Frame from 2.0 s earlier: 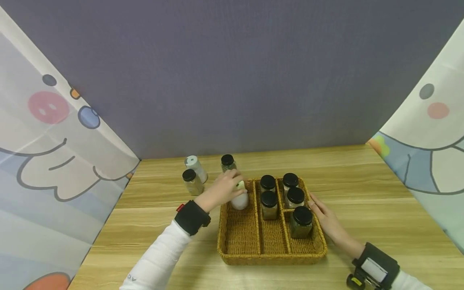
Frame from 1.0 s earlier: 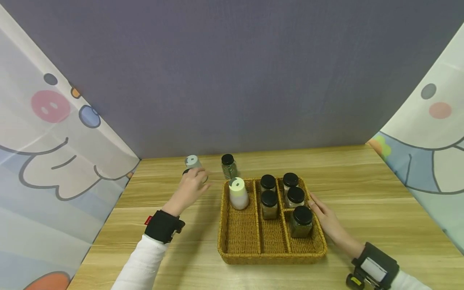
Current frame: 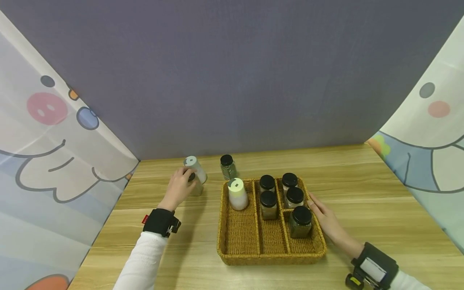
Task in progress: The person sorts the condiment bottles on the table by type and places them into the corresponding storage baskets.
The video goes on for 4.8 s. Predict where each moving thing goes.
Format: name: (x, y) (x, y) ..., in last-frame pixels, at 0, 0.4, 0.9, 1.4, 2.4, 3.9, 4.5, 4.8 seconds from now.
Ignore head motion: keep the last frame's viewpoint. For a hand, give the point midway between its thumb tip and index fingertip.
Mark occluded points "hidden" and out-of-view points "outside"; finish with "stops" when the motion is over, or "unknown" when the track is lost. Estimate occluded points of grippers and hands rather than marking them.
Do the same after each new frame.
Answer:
black-lidded jar of beige spice: (194, 185) (194, 184) (194, 185) (194, 184) (197, 185) (218, 188) (230, 194) (238, 198)
left hand: (193, 179) (193, 180) (193, 180) (194, 182) (197, 182) (220, 190) (232, 196) (239, 200)

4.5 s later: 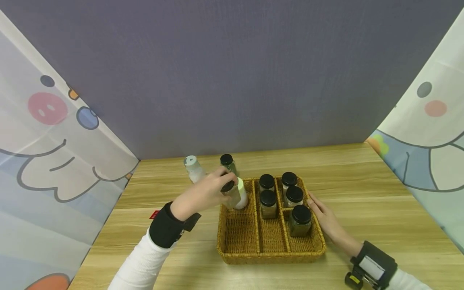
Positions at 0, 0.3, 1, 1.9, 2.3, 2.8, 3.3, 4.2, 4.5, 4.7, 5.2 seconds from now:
black-lidded jar of beige spice: (230, 193) (238, 197) (256, 205) (272, 215) (276, 219) (276, 221) (276, 224) (273, 225) stops
left hand: (232, 195) (240, 199) (260, 212) (278, 224) (282, 229) (281, 232) (280, 235) (278, 236) (277, 236) stops

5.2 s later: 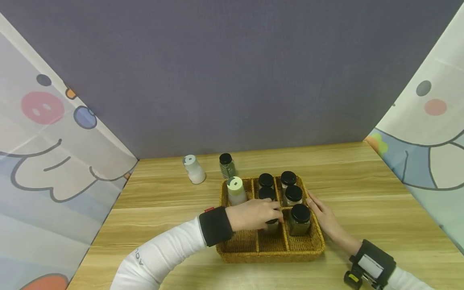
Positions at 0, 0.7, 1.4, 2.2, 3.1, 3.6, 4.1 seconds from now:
left hand: (277, 231) (276, 226) (255, 185) (236, 158) (230, 161) stops

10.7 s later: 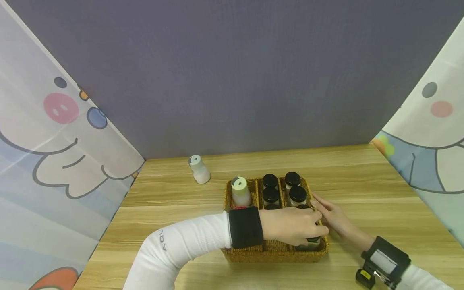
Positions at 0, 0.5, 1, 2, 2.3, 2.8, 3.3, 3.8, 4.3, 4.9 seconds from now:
left hand: (319, 247) (319, 251) (319, 252) (321, 250) (321, 248) (306, 227) (281, 196) (250, 178) (226, 163) (211, 161)

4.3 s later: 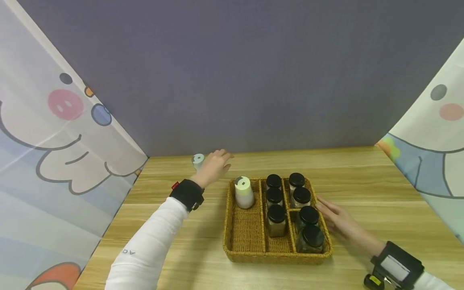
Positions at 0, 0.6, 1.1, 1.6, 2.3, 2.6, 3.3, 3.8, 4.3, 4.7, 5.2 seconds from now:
white shaker with pale blue cap: (199, 162) (199, 162) (199, 162) (204, 171) (202, 171) (201, 173) (201, 174) (202, 173) (207, 174) (212, 171) (218, 172)
left hand: (230, 163) (215, 160) (209, 160) (203, 161) (202, 164) (204, 164) (202, 168) (203, 167) (208, 172) (214, 174) (220, 182)

